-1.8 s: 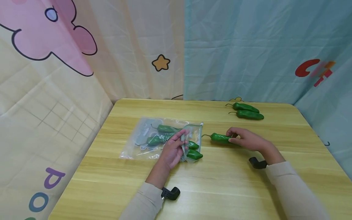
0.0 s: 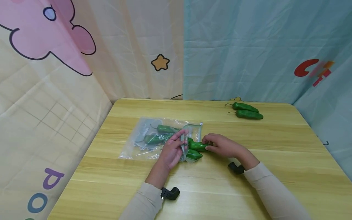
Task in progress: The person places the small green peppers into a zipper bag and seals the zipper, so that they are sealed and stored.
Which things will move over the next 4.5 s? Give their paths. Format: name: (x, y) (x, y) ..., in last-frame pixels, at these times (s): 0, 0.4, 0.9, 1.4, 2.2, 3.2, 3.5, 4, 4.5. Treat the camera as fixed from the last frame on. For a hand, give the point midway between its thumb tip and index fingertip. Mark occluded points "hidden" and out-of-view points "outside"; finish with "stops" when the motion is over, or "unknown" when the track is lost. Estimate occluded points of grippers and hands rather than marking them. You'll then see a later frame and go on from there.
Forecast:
small green pepper: (202, 147) (197, 146) (192, 145) (192, 145) (196, 147) (189, 145) stops
right hand: (203, 147) (197, 147) (192, 146) (195, 146) (201, 148) (193, 147) (192, 146) (190, 145) (196, 141)

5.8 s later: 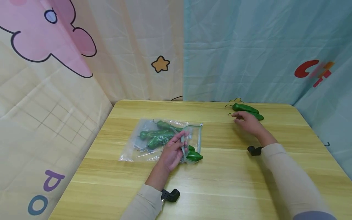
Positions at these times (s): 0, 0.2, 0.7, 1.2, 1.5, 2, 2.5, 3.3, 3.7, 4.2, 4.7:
small green pepper: (252, 116) (252, 116) (249, 115) (248, 115) (248, 115) (247, 116) (246, 116) (238, 125) (234, 127) (230, 134) (221, 145)
right hand: (233, 118) (241, 116) (252, 114) (251, 116) (251, 116) (252, 117) (251, 118) (243, 125) (239, 128) (235, 135) (226, 145)

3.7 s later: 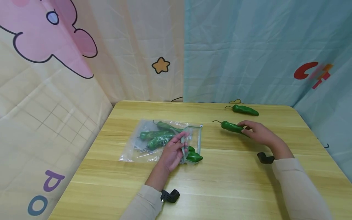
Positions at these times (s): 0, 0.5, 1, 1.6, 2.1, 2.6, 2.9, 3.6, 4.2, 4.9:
small green pepper: (234, 128) (229, 135) (220, 146) (215, 153) (211, 152) (206, 151) (204, 150) (196, 148) (191, 148) (191, 148)
right hand: (239, 129) (235, 136) (226, 146) (220, 153) (215, 152) (210, 151) (208, 150) (197, 149) (191, 149) (194, 146)

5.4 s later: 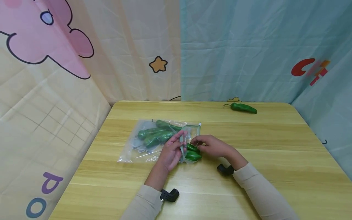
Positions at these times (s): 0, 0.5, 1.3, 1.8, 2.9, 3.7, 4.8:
right hand: (193, 146) (192, 146) (193, 147) (201, 135) (228, 113) (248, 106) (245, 110)

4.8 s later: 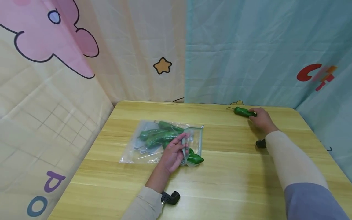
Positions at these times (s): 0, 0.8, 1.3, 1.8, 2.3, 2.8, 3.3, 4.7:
small green pepper: (246, 113) (246, 115) (245, 116) (239, 121) (236, 129) (231, 139) (226, 148) (213, 154)
right hand: (249, 113) (251, 116) (250, 117) (245, 123) (241, 130) (237, 140) (232, 148) (217, 153)

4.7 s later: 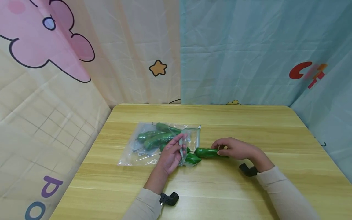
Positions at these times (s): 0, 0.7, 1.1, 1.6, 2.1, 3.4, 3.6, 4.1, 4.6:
small green pepper: (210, 153) (202, 152) (199, 151) (194, 149) (191, 149) (189, 151) stops
right hand: (214, 152) (207, 151) (203, 151) (196, 151) (193, 151) stops

